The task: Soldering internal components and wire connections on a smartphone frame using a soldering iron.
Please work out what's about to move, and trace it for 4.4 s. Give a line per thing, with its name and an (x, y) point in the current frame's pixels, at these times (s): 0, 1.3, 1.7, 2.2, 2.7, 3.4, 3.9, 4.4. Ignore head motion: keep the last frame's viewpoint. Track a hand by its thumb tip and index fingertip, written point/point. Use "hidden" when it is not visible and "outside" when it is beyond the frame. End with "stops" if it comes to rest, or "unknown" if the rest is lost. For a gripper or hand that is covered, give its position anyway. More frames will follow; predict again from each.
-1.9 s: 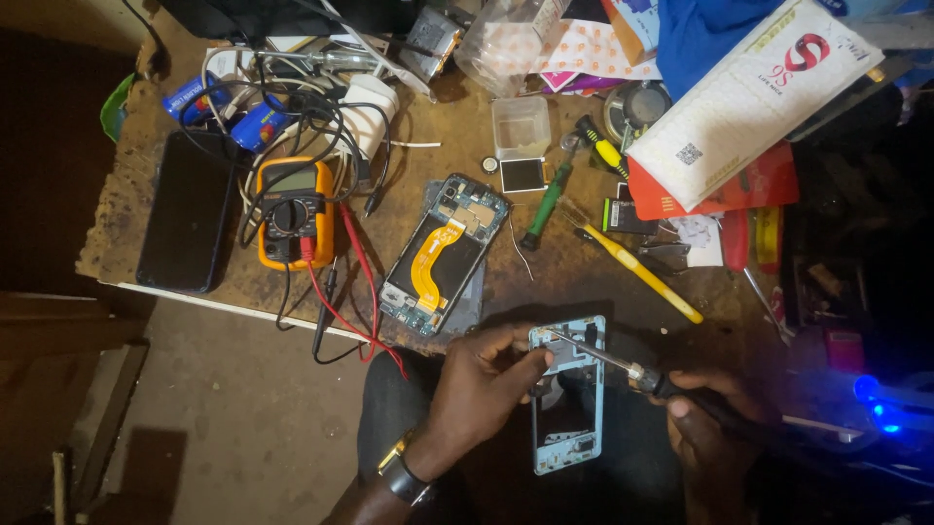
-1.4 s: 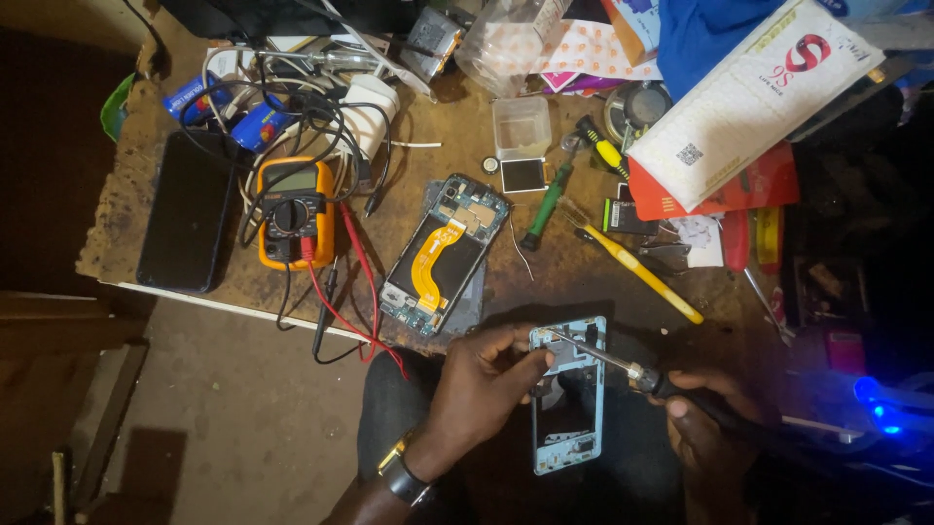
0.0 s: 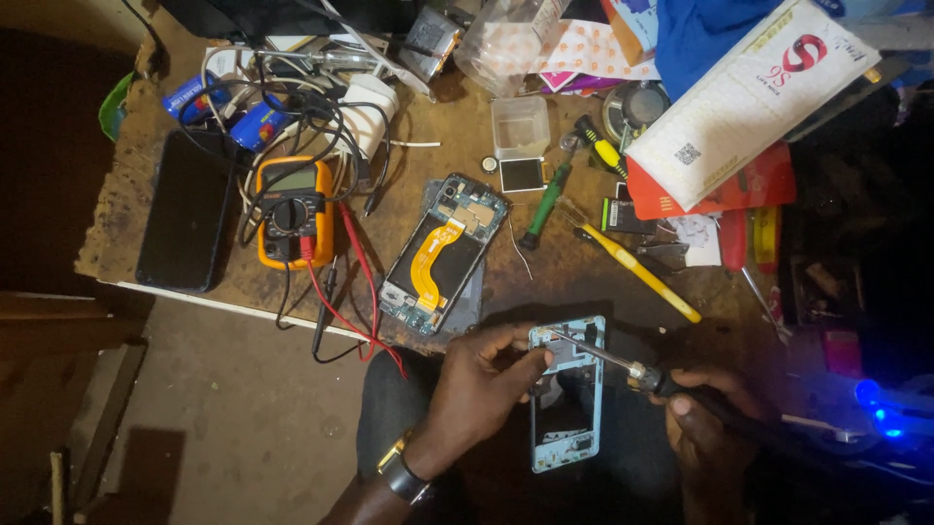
light blue phone frame: (565, 394) (570, 392) (568, 392) (568, 393) (567, 394) (567, 394) (572, 390) (584, 347)
soldering iron: (664, 385) (678, 399) (671, 397) (669, 395) (673, 396) (671, 396) (682, 399) (685, 400)
left hand: (547, 356)/(554, 335) (549, 351)/(553, 350) (550, 354)/(552, 350) (549, 354)/(554, 338) (548, 356)/(555, 338) (549, 354)/(556, 339) (546, 352)/(550, 331) (532, 337)/(523, 313)
right hand: (675, 403)/(679, 378) (691, 417)/(689, 389) (681, 419)/(687, 390) (678, 413)/(683, 386) (686, 415)/(688, 386) (685, 413)/(686, 386) (695, 418)/(692, 394) (697, 419)/(697, 393)

